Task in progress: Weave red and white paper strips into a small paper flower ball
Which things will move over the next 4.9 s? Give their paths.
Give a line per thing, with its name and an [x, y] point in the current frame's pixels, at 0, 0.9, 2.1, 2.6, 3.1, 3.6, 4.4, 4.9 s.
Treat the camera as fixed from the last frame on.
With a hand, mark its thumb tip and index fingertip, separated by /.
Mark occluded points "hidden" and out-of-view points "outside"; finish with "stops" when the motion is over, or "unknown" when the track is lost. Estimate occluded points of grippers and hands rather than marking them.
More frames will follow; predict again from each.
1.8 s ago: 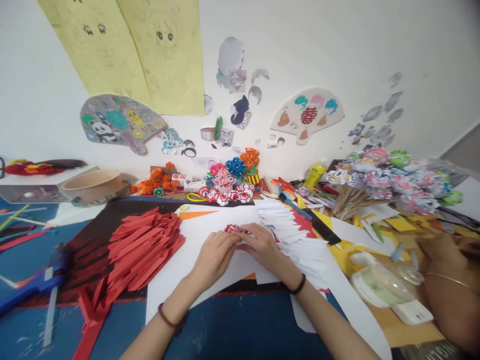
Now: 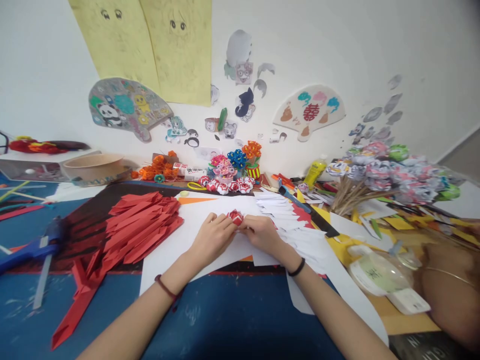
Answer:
left hand: [235, 231]/[235, 231] [239, 235]/[238, 237] [239, 225]/[237, 224] [235, 222]/[235, 222] [237, 224]/[237, 224] [235, 220]/[234, 220] stops
right hand: [245, 227]/[241, 233] [248, 226]/[245, 232] [244, 220]/[246, 224] [238, 220]/[245, 223] [236, 224]/[245, 228] [237, 219]/[242, 222] [240, 219]/[244, 222] [240, 218]/[244, 217]

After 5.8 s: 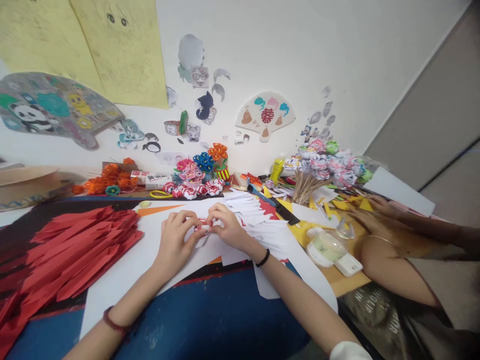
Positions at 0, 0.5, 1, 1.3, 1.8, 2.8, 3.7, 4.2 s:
left hand: [204, 228]/[202, 228] [198, 222]/[197, 225] [196, 221]/[196, 227] [196, 221]/[198, 225] [200, 230]/[205, 227] [203, 231]/[207, 228] [202, 233]/[210, 230] [200, 230]/[204, 231]
right hand: [202, 226]/[209, 228] [202, 236]/[198, 214] [201, 240]/[198, 218] [201, 234]/[200, 212] [204, 223]/[197, 210] [207, 225]/[200, 208] [207, 226]/[199, 206] [210, 214]/[198, 210]

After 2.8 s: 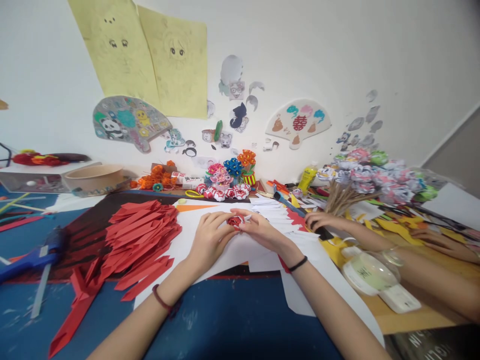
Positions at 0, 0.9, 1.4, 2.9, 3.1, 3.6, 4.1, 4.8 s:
left hand: [235, 231]/[239, 229] [234, 233]/[241, 231] [232, 229]/[236, 231] [227, 223]/[230, 216] [235, 231]/[234, 223] [231, 227]/[232, 224] [232, 233]/[230, 232] [230, 236]/[231, 238]
right hand: [241, 226]/[233, 210] [241, 226]/[232, 207] [243, 216]/[230, 211] [236, 224]/[238, 219] [234, 227]/[235, 222] [236, 226]/[235, 225] [237, 228]/[239, 235] [237, 232]/[241, 238]

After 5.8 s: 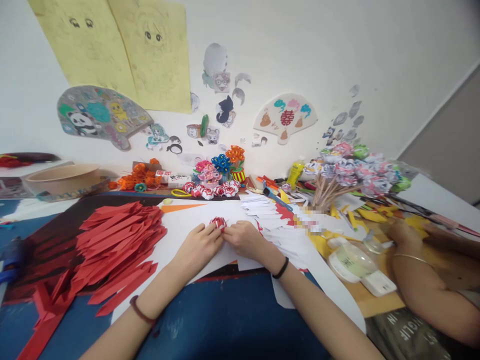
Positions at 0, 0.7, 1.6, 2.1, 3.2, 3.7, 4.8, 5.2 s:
red and white woven paper flower ball: [218, 224] [221, 219] [219, 222] [224, 224] [222, 227] [220, 222] [225, 233] [223, 229]
left hand: [220, 239]/[218, 242] [220, 231]/[220, 227] [217, 225]/[215, 228] [222, 226]/[219, 226] [222, 229]/[219, 229] [217, 225]/[217, 226] unknown
right hand: [229, 237]/[228, 241] [224, 227]/[225, 230] [222, 224]/[224, 227] [227, 222]/[229, 224] [226, 222]/[226, 226] [221, 227]/[223, 212] [216, 250]/[212, 225] [217, 248]/[213, 215]

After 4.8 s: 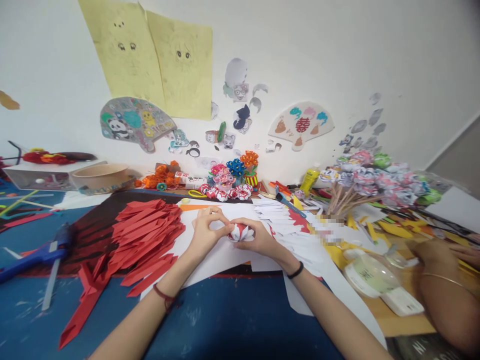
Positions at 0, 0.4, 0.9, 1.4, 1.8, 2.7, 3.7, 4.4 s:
red and white woven paper flower ball: [241, 232] [240, 228] [241, 226] [242, 220] stops
right hand: [233, 248]/[229, 224] [234, 245]/[231, 215] [235, 237]/[232, 216] [237, 228]/[235, 211] [237, 230]/[241, 218] [243, 229]/[245, 237] [246, 230]/[248, 235] [243, 224]/[245, 227]

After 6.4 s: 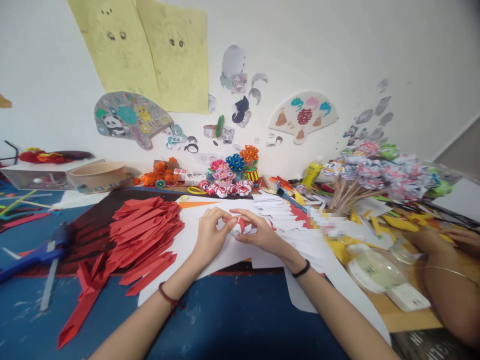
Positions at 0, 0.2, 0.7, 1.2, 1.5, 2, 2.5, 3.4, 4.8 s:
red and white woven paper flower ball: [241, 225] [240, 225] [243, 222] [242, 217] [236, 214] [234, 222] [236, 224] [237, 220] [239, 226]
left hand: [235, 218]/[232, 223] [226, 215]/[226, 217] [243, 233]/[243, 226] [235, 225]/[237, 227] [234, 224]/[232, 230] [237, 235]/[234, 238] [239, 237]/[238, 236] [236, 226]/[236, 226] [238, 227]/[237, 230]
right hand: [235, 238]/[231, 210] [235, 240]/[232, 210] [236, 235]/[234, 209] [236, 228]/[237, 205] [240, 223]/[243, 217] [242, 230]/[245, 237] [245, 232]/[243, 238] [242, 226]/[243, 229] [238, 223]/[242, 227]

